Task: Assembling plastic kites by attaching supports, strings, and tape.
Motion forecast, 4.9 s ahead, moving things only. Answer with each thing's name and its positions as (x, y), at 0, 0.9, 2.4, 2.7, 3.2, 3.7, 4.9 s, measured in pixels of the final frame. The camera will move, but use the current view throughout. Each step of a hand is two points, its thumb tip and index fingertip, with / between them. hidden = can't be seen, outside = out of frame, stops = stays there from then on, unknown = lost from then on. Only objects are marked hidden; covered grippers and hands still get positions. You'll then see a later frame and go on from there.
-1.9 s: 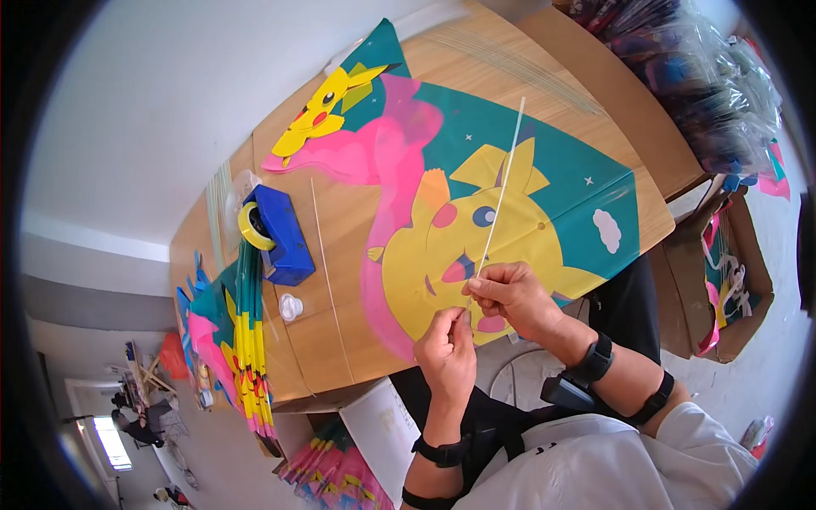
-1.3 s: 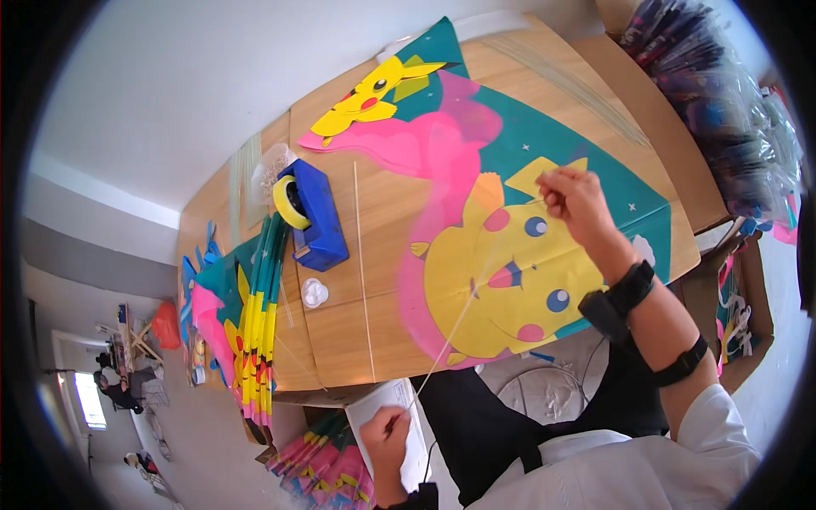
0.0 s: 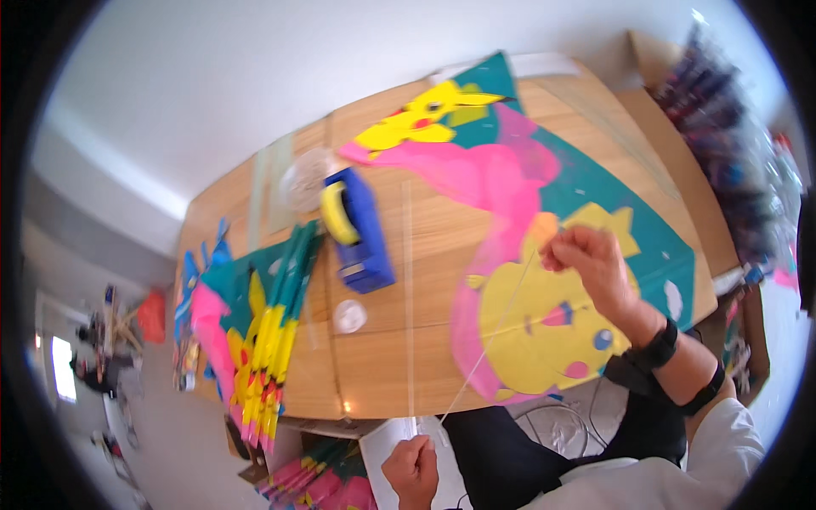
thin kite spine rod: (491, 338) (626, 291) (621, 290) (622, 288) (616, 293) stops
long white stick: (411, 300) (411, 300) (411, 300) (411, 300) (411, 300) (411, 300) (442, 369)
left hand: (428, 443)/(426, 440) (578, 318)/(582, 313) (613, 296)/(619, 285) (612, 295)/(619, 285) (594, 308)/(600, 299) (597, 299)/(602, 294) (451, 420)/(446, 415)
right hand: (557, 245)/(552, 256) (656, 296)/(667, 270) unknown

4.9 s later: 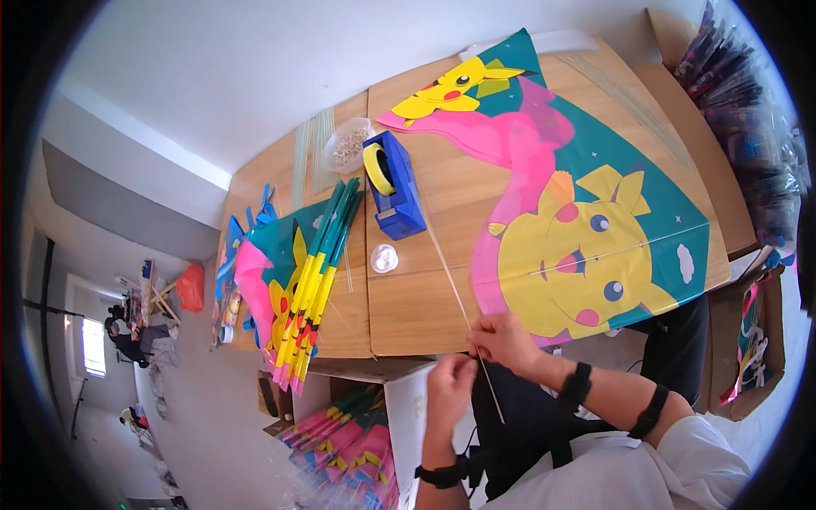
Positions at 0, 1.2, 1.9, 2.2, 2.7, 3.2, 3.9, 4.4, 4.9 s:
long white stick: (460, 303) (441, 360) (442, 226) stops
strip of clear tape: hidden hidden hidden hidden hidden hidden (609, 326) (648, 256) (633, 245)
left hand: (467, 359)/(463, 355) (472, 462)/(471, 464) (464, 470)/(463, 474) (465, 469)/(464, 474) (462, 474)/(462, 477) (455, 477)/(456, 479) (460, 411)/(460, 409) (490, 324)/(493, 321) (505, 276)/(499, 280)
right hand: (467, 334)/(472, 347) (449, 376)/(454, 383) (437, 245)/(443, 254) (395, 214)/(404, 217) (410, 235)/(419, 244) (404, 237)/(409, 238) (706, 241)/(711, 247) (714, 233)/(718, 238) (702, 227)/(706, 231)

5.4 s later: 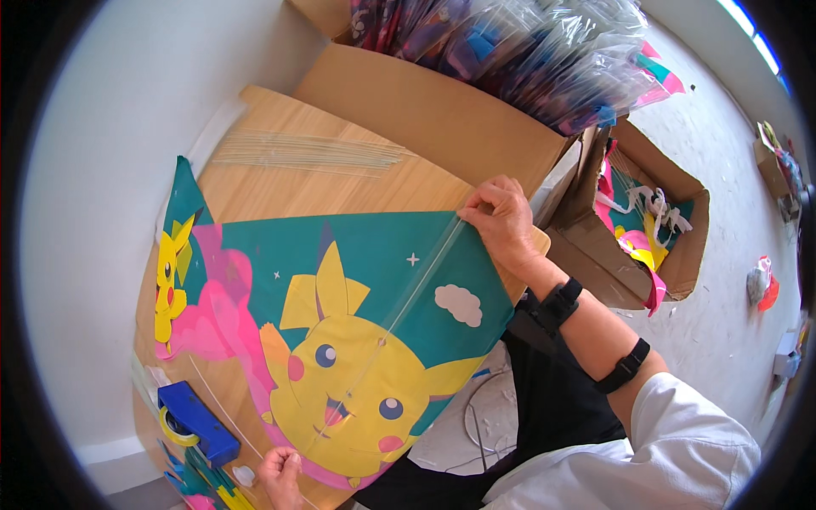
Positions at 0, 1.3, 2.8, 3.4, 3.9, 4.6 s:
teal and pink Pikachu kite sheet: (354, 342) (354, 342) (354, 342) (354, 342) (317, 337) (311, 342)
thin kite spine rod: (381, 342) (381, 342) (381, 342) (381, 342) (388, 327) (397, 308)
left hand: (294, 457)/(294, 456) (321, 438)/(318, 437) (324, 438)/(296, 433) (471, 250)/(447, 214) (446, 217)/(447, 201) (449, 235)/(442, 231)
right hand: (469, 211)/(475, 210) (474, 197)/(480, 195) (469, 207)/(476, 205) (467, 212)/(470, 210) (460, 219)/(469, 219) (455, 223)/(453, 239)

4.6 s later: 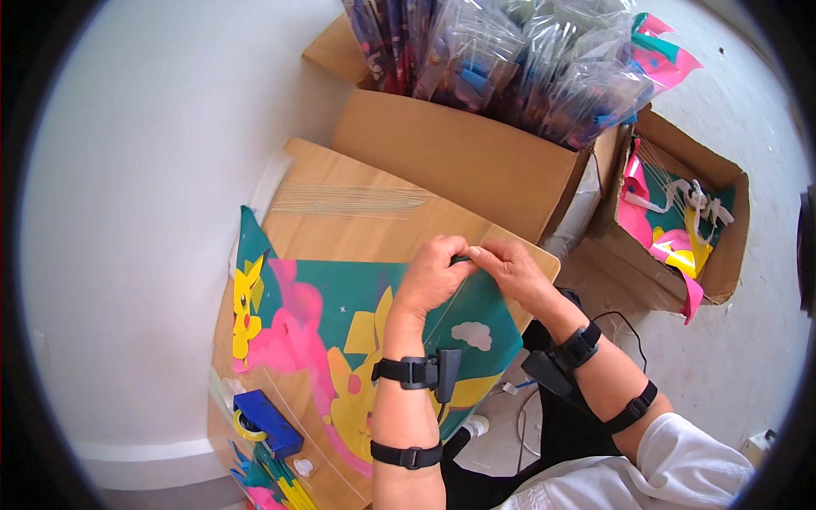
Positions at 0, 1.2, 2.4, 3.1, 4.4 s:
teal and pink Pikachu kite sheet: (366, 354) (373, 367) (402, 390) (395, 389) (363, 383)
left hand: (471, 264)/(465, 260) (341, 412)/(336, 398) (275, 441)/(281, 443) (278, 451)/(277, 451) (441, 317)/(437, 317)
right hand: (473, 253)/(476, 265) (451, 336)/(434, 308) (464, 287)/(475, 290) (467, 284)/(479, 286) (448, 326)/(443, 322)

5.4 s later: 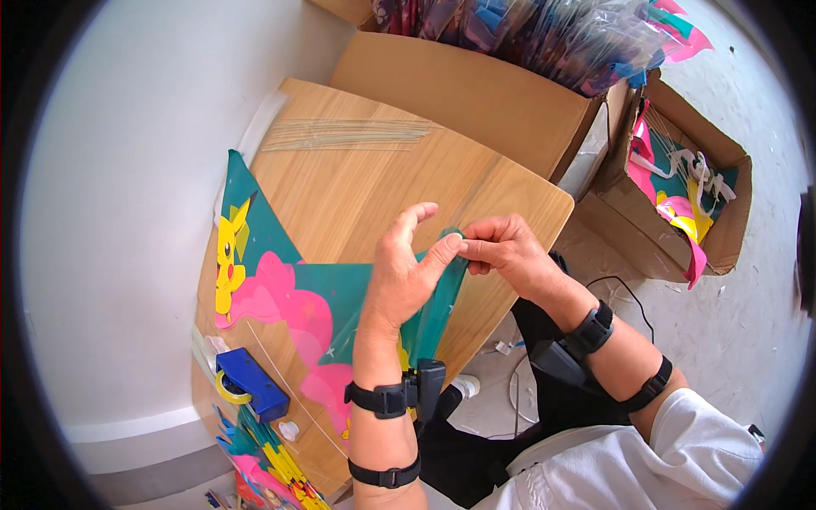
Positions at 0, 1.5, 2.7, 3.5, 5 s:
teal and pink Pikachu kite sheet: (347, 325) (399, 342) (381, 338) (379, 333) (364, 380)
left hand: (454, 238)/(442, 223) (534, 352)/(526, 314) (490, 286)/(476, 286) (484, 278)/(479, 276) (367, 421)/(364, 412)
right hand: (455, 245)/(456, 256) (495, 259)/(490, 270) (490, 245)/(500, 262) (488, 266)/(500, 269) (528, 308)/(556, 315)

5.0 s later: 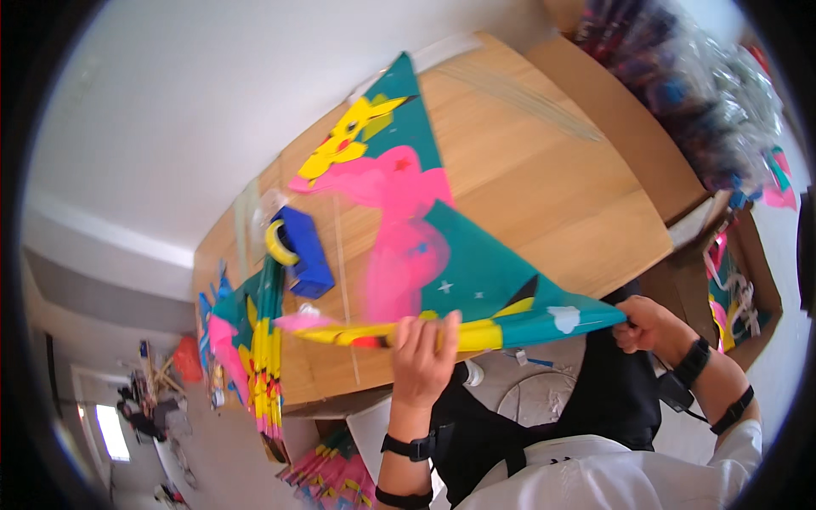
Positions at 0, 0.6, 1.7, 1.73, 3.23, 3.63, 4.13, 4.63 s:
teal and pink Pikachu kite sheet: (465, 291) (168, 328) (235, 326) stops
teal and pink Pikachu kite sheet: (380, 143) (380, 143) (380, 143) (380, 143) (394, 146) (419, 169) (461, 231) (482, 254)
left hand: (444, 331)/(454, 319) (169, 362)/(162, 356) (313, 333)/(310, 332) (312, 330)/(307, 329) (378, 162)/(382, 166) (469, 274)/(466, 269) (528, 352)/(519, 351) (547, 350)/(541, 352)
right hand: (612, 309)/(630, 324) (596, 273)/(601, 289) (516, 320)/(529, 323) (515, 320)/(528, 323) (498, 310)/(507, 311) (486, 244)/(476, 267) (531, 330)/(530, 346) (564, 343)/(557, 358)

